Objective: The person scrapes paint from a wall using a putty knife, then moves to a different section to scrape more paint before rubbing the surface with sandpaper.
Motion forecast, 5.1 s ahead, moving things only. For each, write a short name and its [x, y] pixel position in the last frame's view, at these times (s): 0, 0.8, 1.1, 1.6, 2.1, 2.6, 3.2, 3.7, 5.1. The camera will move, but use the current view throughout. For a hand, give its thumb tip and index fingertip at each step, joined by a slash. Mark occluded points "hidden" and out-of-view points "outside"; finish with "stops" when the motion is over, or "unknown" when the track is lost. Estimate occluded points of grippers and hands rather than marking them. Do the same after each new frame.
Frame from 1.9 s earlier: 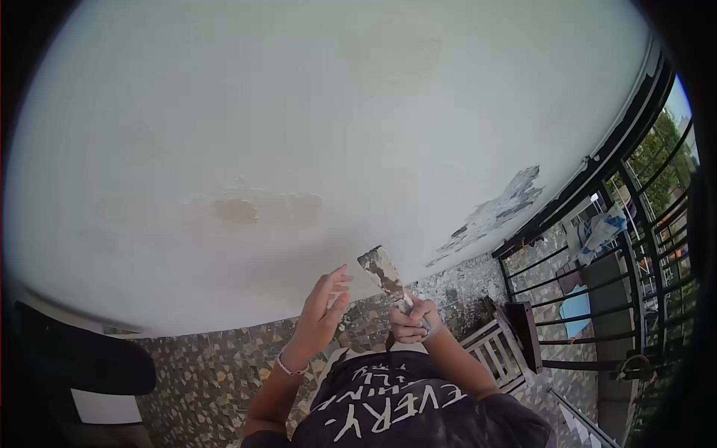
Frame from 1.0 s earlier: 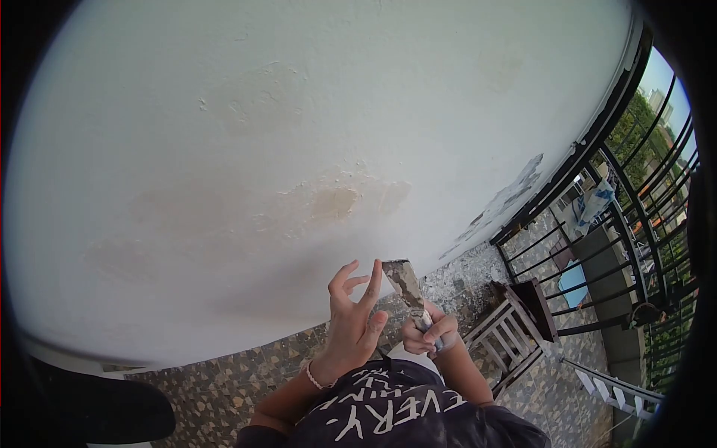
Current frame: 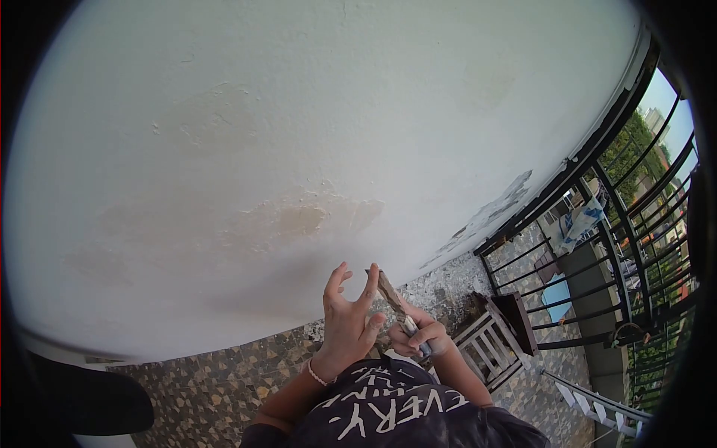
paint-stained metal putty knife: [399, 309] [367, 242] [359, 248] [350, 279] [357, 242] [342, 260] [340, 283] [327, 247] [314, 342]
left hand: [389, 314]/[372, 269] [336, 308]/[322, 290] [315, 312]/[301, 294] [317, 313]/[308, 294] [310, 324]/[299, 307] [303, 323]/[291, 306] [303, 337]/[292, 319] unknown
right hand: [414, 346]/[383, 289] [359, 272]/[371, 225] [349, 278]/[362, 233] [343, 306]/[352, 264] [347, 279]/[363, 226] [337, 294]/[349, 244] [333, 319]/[348, 270] [321, 292]/[335, 231] [342, 381]/[296, 332]

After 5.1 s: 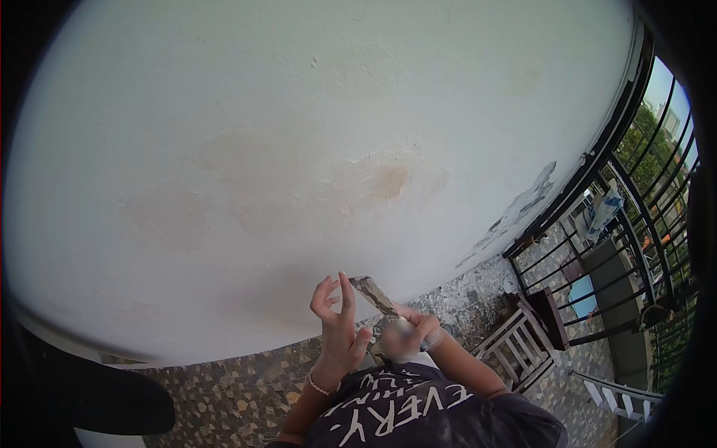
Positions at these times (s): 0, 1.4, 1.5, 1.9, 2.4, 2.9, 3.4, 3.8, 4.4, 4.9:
paint-stained metal putty knife: [385, 307] [392, 269] [409, 261] [429, 257] [413, 219] [384, 209] [378, 234] [403, 240] [390, 218] [392, 266]
left hand: [373, 330]/[339, 273] [342, 300]/[333, 269] [353, 280]/[348, 246] unknown
right hand: [413, 344]/[367, 299] [381, 296]/[395, 252] [393, 284]/[412, 242] [416, 276]/[435, 238] [405, 252]/[416, 208] [378, 251]/[389, 195] [373, 272]/[382, 221] [397, 286]/[407, 227] [389, 262]/[391, 206] [398, 303]/[395, 254]

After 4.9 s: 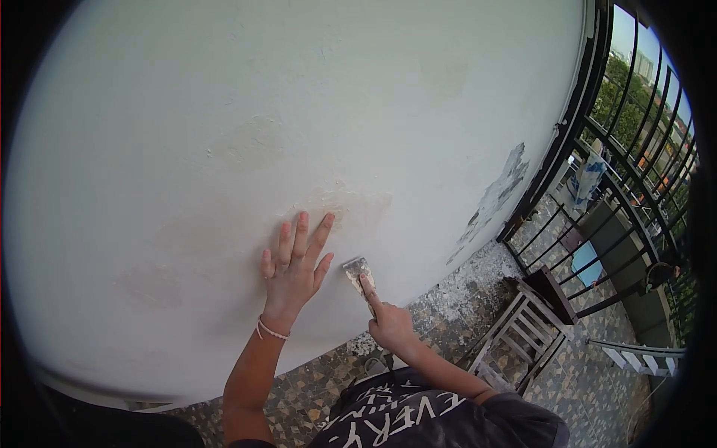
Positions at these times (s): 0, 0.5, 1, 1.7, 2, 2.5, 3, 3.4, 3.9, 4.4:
paint-stained metal putty knife: [365, 288] [398, 267] [418, 294] [342, 337] [326, 343] [300, 361] [309, 297] [296, 257] [309, 278] [294, 286]
left hand: [326, 250]/[329, 221] [335, 261]/[338, 230] [370, 296]/[370, 266] [325, 360]/[308, 302] [280, 366]/[294, 317] [264, 372]/[265, 352] [245, 355]/[251, 345] [245, 345]/[256, 336] [270, 342]/[269, 324] [259, 339]/[242, 318]
right hand: [377, 321]/[365, 277] [400, 301]/[402, 250] [437, 336]/[393, 284] [346, 367]/[328, 310] [339, 366]/[311, 330] [322, 372]/[283, 351] [322, 329]/[303, 288] [312, 295]/[288, 243] [319, 307]/[302, 267] [315, 327]/[288, 278]

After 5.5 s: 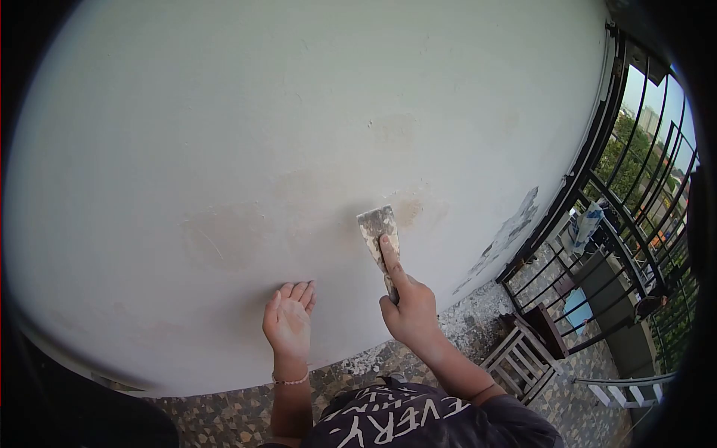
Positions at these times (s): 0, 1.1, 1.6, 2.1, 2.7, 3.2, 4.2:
paint-stained metal putty knife: [385, 252] [360, 238] [347, 274] [351, 258] [340, 283] [370, 245] [338, 256]
left hand: [273, 292]/[301, 280] [210, 310]/[261, 291] [195, 304]/[246, 289] [203, 303]/[246, 288] [201, 302]/[247, 290] [201, 306]/[249, 292] [202, 312]/[246, 293]
right hand: [390, 297]/[388, 239] [365, 289]/[358, 227] [349, 313]/[346, 263] [363, 311]/[355, 247] [341, 317]/[341, 273] [368, 285]/[373, 224] [341, 304]/[337, 245]

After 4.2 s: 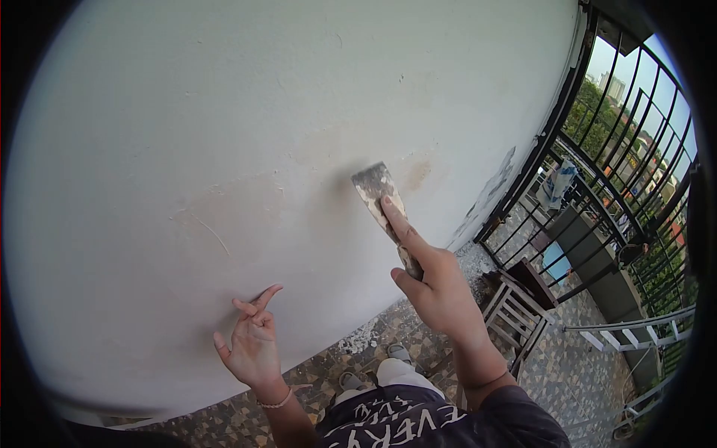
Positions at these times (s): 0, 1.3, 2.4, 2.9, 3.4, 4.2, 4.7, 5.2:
paint-stained metal putty knife: [390, 218] [339, 201] [319, 231] [345, 303] [286, 242] [272, 282] [279, 278] [261, 306]
left hand: [210, 326]/[255, 290] [257, 386]/[254, 351] [213, 342]/[218, 335] [214, 336]/[219, 336] [210, 335]/[212, 338] [229, 335]/[221, 336] [241, 336]/[220, 320] [238, 338]/[217, 318]
right hand: [399, 275]/[389, 204] [348, 238]/[358, 224] [326, 270]/[338, 259] [358, 326]/[365, 317] [293, 278]/[306, 267] [284, 322]/[296, 307] [289, 308]/[299, 296] [277, 344]/[288, 332]

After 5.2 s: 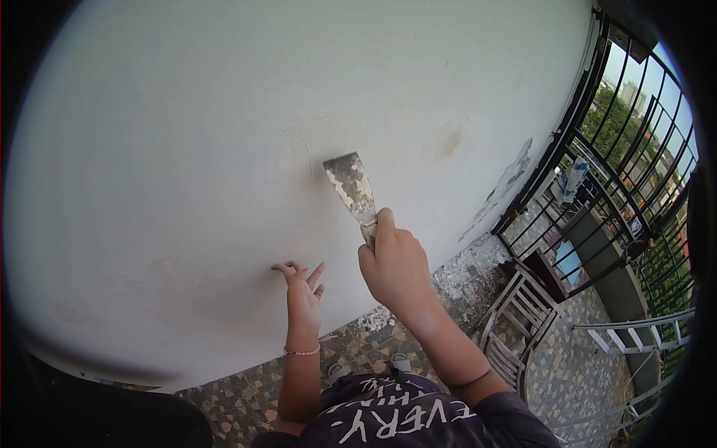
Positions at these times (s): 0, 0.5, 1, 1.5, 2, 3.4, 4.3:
paint-stained metal putty knife: [362, 209] [337, 211] [356, 232] [324, 196] [334, 262] [324, 317] [322, 341]
left hand: [306, 269]/[278, 258] [301, 279]/[276, 260] [301, 284]/[278, 259] [295, 285]/[277, 261] [290, 280]/[272, 260] [287, 324]/[268, 292] [281, 328]/[282, 318]
right hand: [372, 247]/[383, 236] [342, 239]/[352, 228] [357, 266]/[369, 255] [327, 229]/[337, 218] [346, 290]/[354, 279] [352, 344]/[341, 337] [350, 355]/[340, 356]

